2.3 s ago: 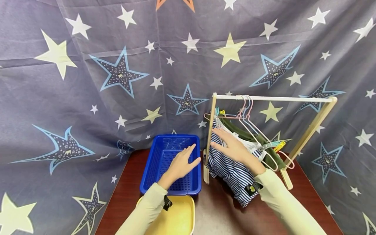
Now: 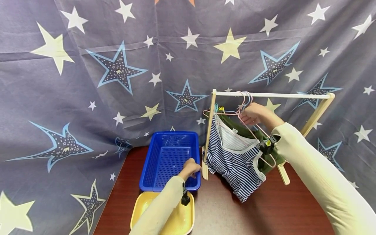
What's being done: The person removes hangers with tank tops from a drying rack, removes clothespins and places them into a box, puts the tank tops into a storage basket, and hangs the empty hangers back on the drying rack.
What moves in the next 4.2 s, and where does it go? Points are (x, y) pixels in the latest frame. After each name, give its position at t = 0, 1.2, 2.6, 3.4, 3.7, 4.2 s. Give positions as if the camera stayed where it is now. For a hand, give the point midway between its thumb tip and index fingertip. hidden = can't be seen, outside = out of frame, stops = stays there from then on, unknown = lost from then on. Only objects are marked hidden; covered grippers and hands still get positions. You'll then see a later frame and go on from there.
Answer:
pink hanger: (239, 117) (238, 118) (240, 116) (248, 117) (250, 119) (256, 127)
blue and white striped tank top: (235, 159) (235, 161) (237, 160) (241, 160) (242, 160) (244, 163)
grey clothespin: hidden hidden (217, 108) (219, 107) (221, 108) (224, 111)
right hand: (233, 118) (229, 121) (235, 115) (241, 118) (244, 120) (249, 127)

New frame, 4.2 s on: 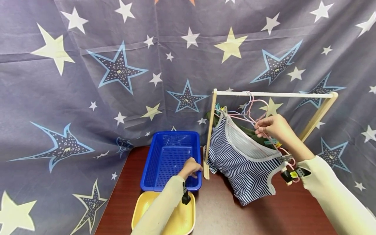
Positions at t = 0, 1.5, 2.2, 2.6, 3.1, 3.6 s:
pink hanger: (258, 127) (267, 139) (250, 145) (241, 147) (243, 145) (256, 135)
blue and white striped tank top: (246, 163) (250, 168) (243, 174) (237, 175) (243, 172) (247, 164)
grey clothespin: (225, 111) (222, 128) (210, 139) (203, 143) (201, 141) (205, 135)
right hand: (250, 127) (262, 142) (245, 148) (236, 150) (240, 148) (251, 136)

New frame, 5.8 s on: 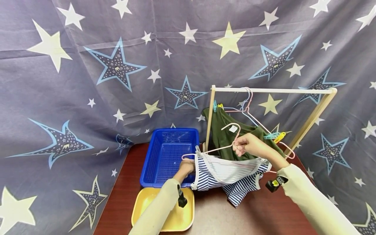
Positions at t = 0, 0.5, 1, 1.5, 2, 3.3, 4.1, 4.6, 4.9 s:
right hand: (231, 149) (229, 148) (228, 149) (228, 148) (228, 148) (225, 146) stops

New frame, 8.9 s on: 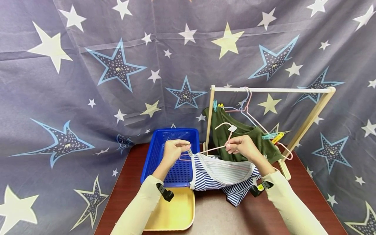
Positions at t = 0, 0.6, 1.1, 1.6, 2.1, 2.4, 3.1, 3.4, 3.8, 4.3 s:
grey clothespin: (190, 151) (188, 152) (188, 153) (186, 155) (185, 161) (185, 168) (185, 184) (184, 192) hidden hidden
left hand: (185, 144) (184, 146) (183, 147) (183, 150) (183, 163) (184, 172) (184, 187) (181, 196) (177, 199) (176, 205)

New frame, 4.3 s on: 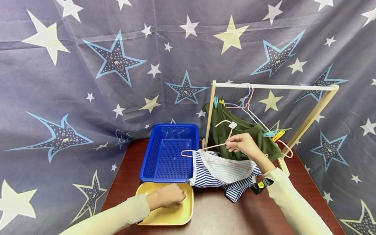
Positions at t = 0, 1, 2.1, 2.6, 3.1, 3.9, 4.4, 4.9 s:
pink hanger: (226, 144) (226, 145) (223, 155) (224, 153) (230, 153) (226, 167) (233, 154) (238, 152)
blue and white striped tank top: (226, 172) (225, 173) (223, 177) (222, 176) (223, 175) (221, 182) (223, 175) (225, 171)
right hand: (221, 143) (221, 144) (217, 153) (216, 149) (222, 150) (218, 162) (224, 150) (229, 146)

